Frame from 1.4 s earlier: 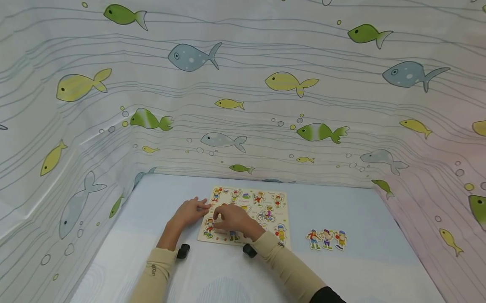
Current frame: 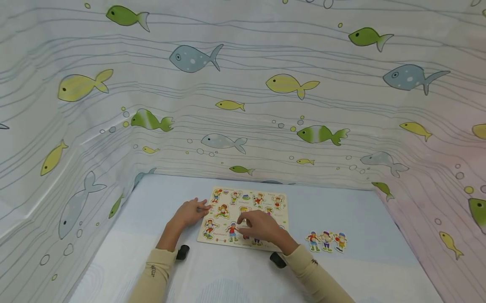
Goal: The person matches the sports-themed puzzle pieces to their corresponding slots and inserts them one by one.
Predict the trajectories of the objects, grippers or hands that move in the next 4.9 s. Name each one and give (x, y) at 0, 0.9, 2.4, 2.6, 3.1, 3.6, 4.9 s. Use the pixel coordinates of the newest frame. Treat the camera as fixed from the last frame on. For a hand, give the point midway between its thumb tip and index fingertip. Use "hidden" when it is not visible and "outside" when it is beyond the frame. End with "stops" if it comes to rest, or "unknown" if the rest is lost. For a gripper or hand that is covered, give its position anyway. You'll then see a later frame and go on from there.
right hand: (234, 229) (257, 229) (293, 238) (299, 240) (308, 244) (310, 243) (305, 238)

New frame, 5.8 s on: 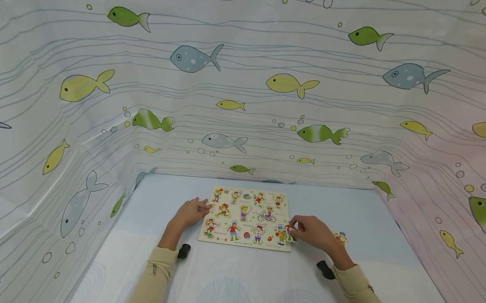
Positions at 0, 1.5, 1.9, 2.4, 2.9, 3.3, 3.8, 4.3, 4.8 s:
puzzle piece of child in red shirt and blue trousers: (291, 231) (254, 226) (246, 226) (236, 230) stops
right hand: (285, 232) (248, 226) (240, 225) (230, 230) (227, 233) (228, 233) (231, 230) (242, 227) (252, 227)

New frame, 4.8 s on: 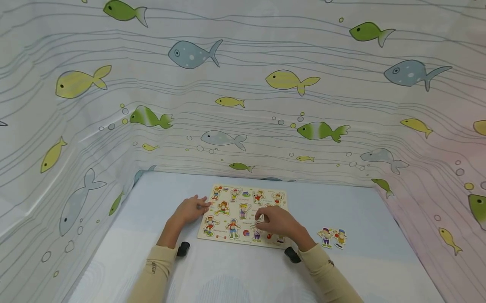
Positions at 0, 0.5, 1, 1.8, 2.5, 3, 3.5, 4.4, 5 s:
right hand: (252, 225) (268, 224) (278, 224) (301, 225) (317, 228) (325, 231) (326, 234) (322, 239) (320, 238)

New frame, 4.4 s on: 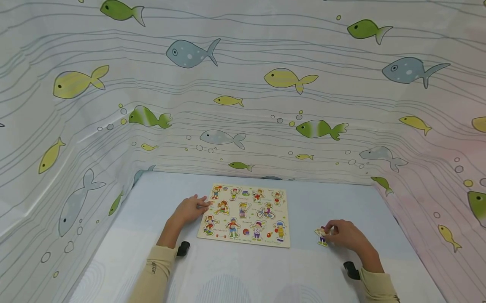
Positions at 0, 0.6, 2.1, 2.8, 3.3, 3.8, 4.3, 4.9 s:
puzzle piece of child in purple cap and shorts: (323, 236) (321, 235) (297, 230) (278, 230) (269, 229) (260, 229) stops
right hand: (321, 237) (319, 237) (295, 229) (274, 230) (264, 229) (257, 229) stops

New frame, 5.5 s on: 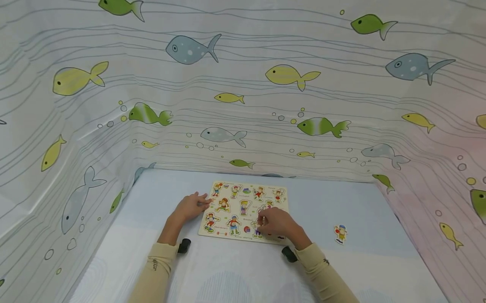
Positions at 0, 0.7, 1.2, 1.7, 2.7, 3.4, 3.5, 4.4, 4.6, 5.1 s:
right hand: (255, 230) (264, 224) (277, 221) (292, 220) (314, 224) (330, 231) (330, 231) (338, 233) stops

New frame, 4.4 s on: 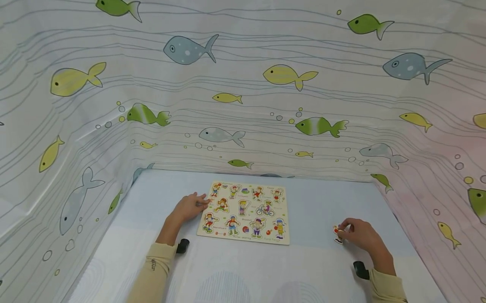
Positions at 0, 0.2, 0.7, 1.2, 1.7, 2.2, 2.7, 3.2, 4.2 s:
puzzle piece of child in yellow with blue cap and red ball: (339, 233) (339, 233) (337, 232) (329, 231) (320, 229) (311, 226) (302, 226) (292, 227) (280, 229)
right hand: (337, 233) (337, 234) (335, 232) (325, 230) (316, 227) (307, 226) (298, 225) (287, 225) (275, 228)

